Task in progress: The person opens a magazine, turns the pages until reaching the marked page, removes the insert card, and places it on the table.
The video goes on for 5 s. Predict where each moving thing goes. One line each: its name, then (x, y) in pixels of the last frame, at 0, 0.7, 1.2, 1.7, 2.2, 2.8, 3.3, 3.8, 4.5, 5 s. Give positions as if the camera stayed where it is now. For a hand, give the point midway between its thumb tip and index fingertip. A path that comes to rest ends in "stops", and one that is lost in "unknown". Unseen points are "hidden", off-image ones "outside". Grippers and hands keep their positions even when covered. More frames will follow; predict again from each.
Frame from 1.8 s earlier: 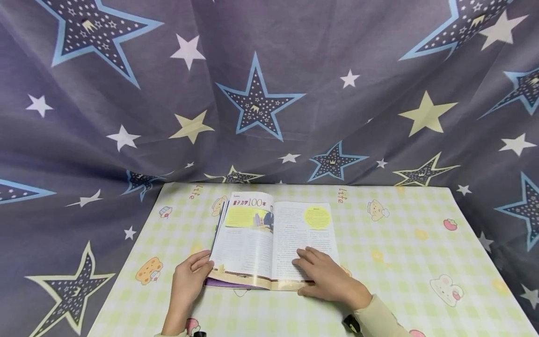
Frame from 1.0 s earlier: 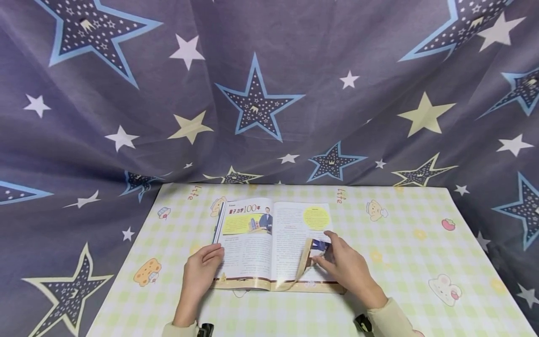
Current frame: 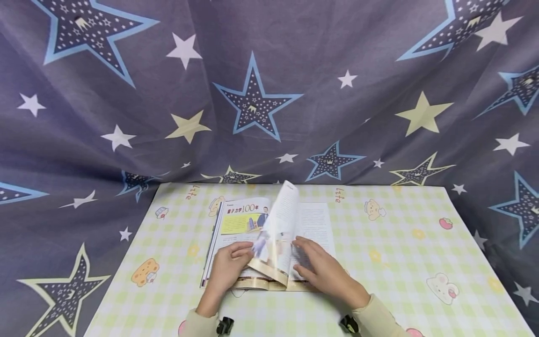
left hand: (248, 247) (200, 258) (204, 253) (224, 245) (264, 243) (221, 251) (202, 256) (208, 250) (247, 241) (257, 247)
right hand: (286, 253) (283, 275) (305, 253) (307, 244) (290, 250) (284, 268) (281, 274) (304, 262) (295, 242) (287, 252)

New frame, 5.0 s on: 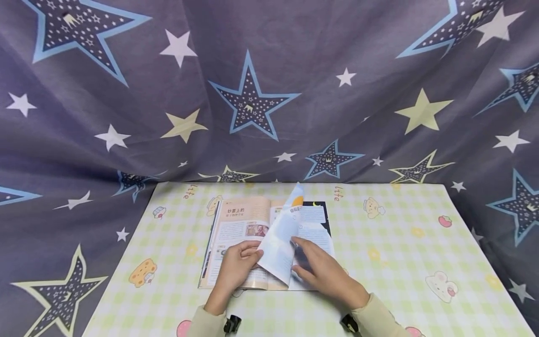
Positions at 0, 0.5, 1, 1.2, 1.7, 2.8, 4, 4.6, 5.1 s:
left hand: (255, 246) (205, 257) (201, 256) (201, 254) (205, 251) (211, 249) (263, 242) (233, 249) (198, 256)
right hand: (285, 252) (279, 273) (284, 275) (278, 276) (275, 277) (295, 270) (282, 251) (279, 254) (272, 275)

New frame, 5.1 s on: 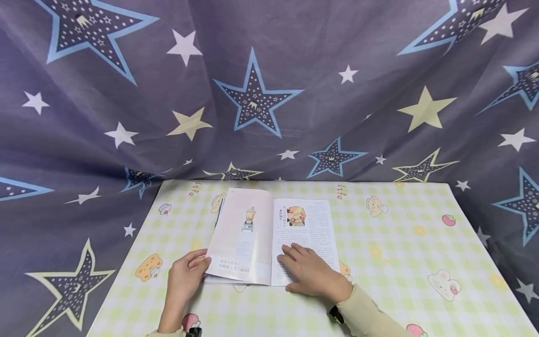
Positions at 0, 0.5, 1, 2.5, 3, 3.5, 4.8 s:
left hand: (203, 252) (204, 248) (213, 245) (233, 245) (205, 252) (206, 249) (241, 239)
right hand: (275, 271) (288, 271) (309, 251) (281, 256) (277, 269) (285, 271) (302, 238)

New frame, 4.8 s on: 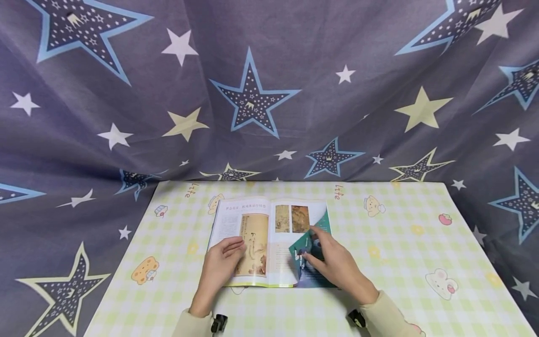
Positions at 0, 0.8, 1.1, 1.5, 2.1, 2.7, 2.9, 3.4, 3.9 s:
left hand: (238, 241) (255, 245) (238, 247) (215, 252) (200, 257) (205, 251) (208, 249) (220, 245) (246, 241)
right hand: (300, 239) (283, 247) (284, 248) (281, 260) (282, 269) (303, 260) (310, 249) (304, 243) (282, 251)

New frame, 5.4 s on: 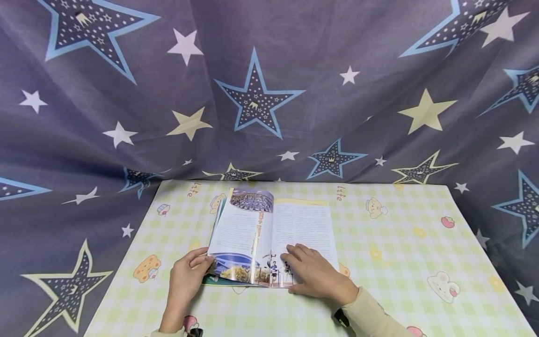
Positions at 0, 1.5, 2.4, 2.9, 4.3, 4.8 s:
left hand: (205, 250) (225, 244) (264, 245) (242, 246) (205, 251) (212, 247)
right hand: (277, 270) (306, 242) (281, 252) (283, 252) (289, 275) (306, 259)

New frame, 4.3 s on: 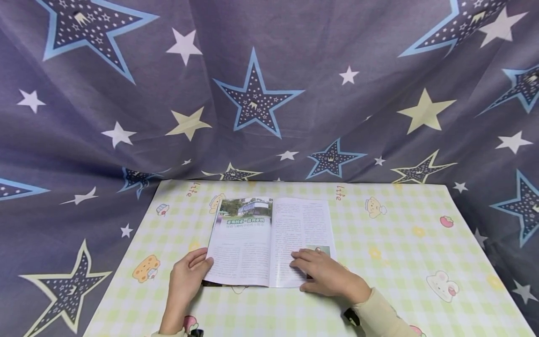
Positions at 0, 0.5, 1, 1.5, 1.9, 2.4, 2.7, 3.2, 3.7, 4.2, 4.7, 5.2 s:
left hand: (204, 251) (212, 247) (238, 241) (269, 242) (237, 245) (205, 256) (200, 259) (200, 254) (226, 244) (259, 244) (235, 247) (204, 256)
right hand: (289, 274) (305, 258) (306, 243) (286, 249) (287, 251) (278, 271) (280, 271) (300, 265) (310, 241) (289, 244) (282, 251) (276, 271)

